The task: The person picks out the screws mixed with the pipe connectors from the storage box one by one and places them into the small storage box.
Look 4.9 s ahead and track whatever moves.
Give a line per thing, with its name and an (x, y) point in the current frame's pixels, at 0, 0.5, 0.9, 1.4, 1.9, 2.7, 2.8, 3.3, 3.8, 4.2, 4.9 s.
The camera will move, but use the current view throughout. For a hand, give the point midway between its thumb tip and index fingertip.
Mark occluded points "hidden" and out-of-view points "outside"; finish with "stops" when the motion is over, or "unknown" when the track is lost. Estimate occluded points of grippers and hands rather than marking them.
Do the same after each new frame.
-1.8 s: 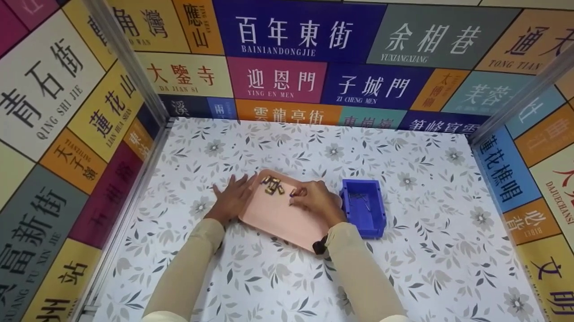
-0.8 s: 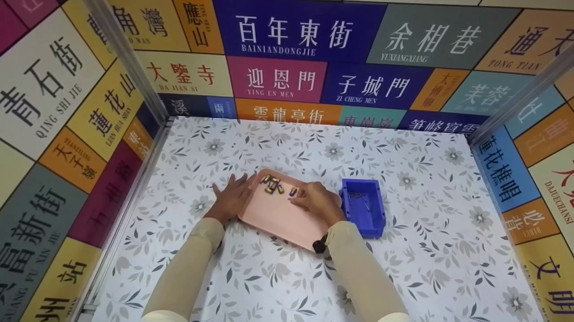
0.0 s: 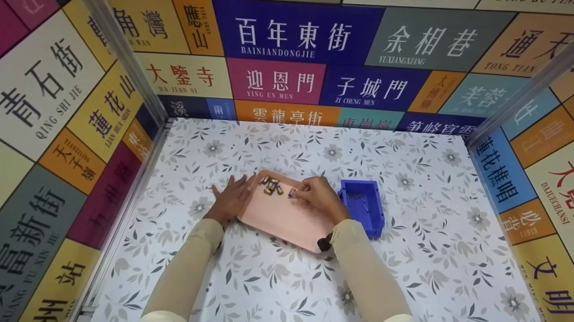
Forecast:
small dark screw: (291, 194) (309, 178) (333, 172) (359, 183) (363, 189) hidden hidden hidden hidden hidden hidden
right hand: (301, 191) (318, 175) (342, 170) (367, 181) (372, 187) (357, 184) (350, 183) (319, 181) (303, 187) (298, 193) (300, 195)

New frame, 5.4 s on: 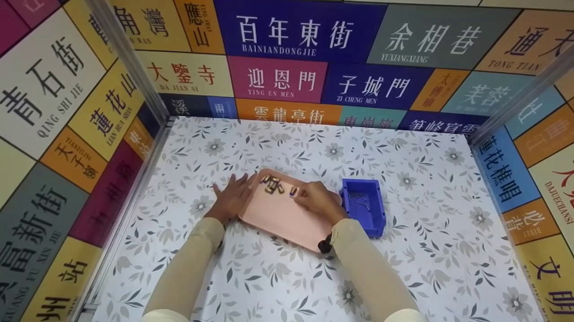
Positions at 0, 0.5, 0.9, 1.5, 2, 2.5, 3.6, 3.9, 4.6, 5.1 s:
small dark screw: (293, 199) (295, 196) (301, 190) (320, 186) (350, 186) (359, 190) hidden hidden hidden hidden
right hand: (302, 196) (304, 193) (309, 187) (327, 183) (357, 183) (367, 188) (368, 187) (366, 187) (321, 175) (291, 172)

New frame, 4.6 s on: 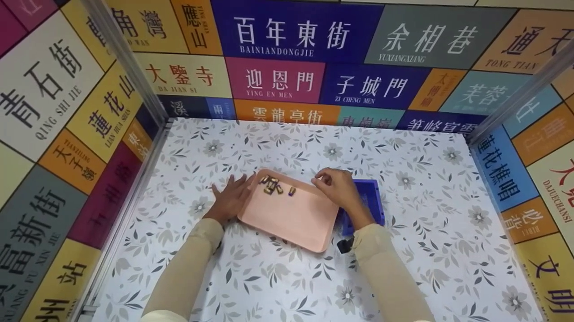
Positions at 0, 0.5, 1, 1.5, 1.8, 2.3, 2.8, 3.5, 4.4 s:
right hand: (319, 175) (290, 173) (271, 178) (265, 181) (269, 183) (271, 180) (269, 185) (273, 179) (277, 174)

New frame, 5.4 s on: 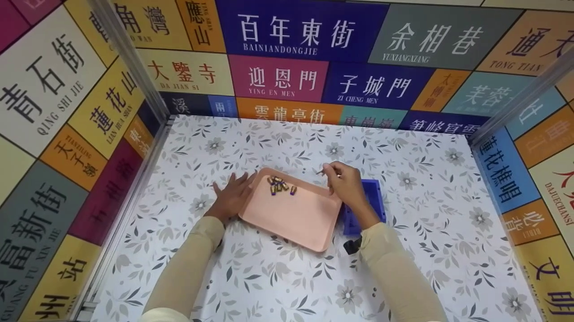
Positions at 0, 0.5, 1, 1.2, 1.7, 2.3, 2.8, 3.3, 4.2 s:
small dark screw: (324, 167) (358, 171) (368, 181) (367, 182) hidden hidden hidden hidden hidden
right hand: (327, 165) (363, 172) (374, 180) (373, 181) (373, 181) (373, 181) (354, 179) (319, 176) (286, 173)

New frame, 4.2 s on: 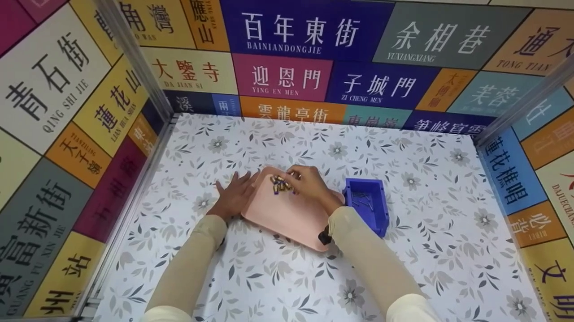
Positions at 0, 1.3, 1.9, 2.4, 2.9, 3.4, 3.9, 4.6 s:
small dark screw: hidden hidden hidden hidden hidden hidden (284, 180) (305, 177)
right hand: (289, 173) (283, 178) (280, 181) (282, 181) (285, 182) (285, 180) (290, 177) (310, 173)

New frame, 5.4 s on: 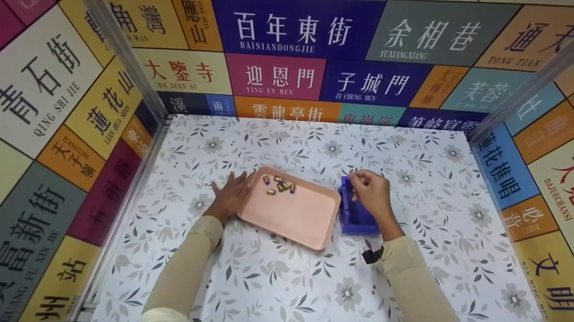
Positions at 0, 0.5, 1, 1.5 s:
small dark screw: (351, 174) (367, 183) hidden hidden
right hand: (354, 171) (371, 179) (373, 183) unknown

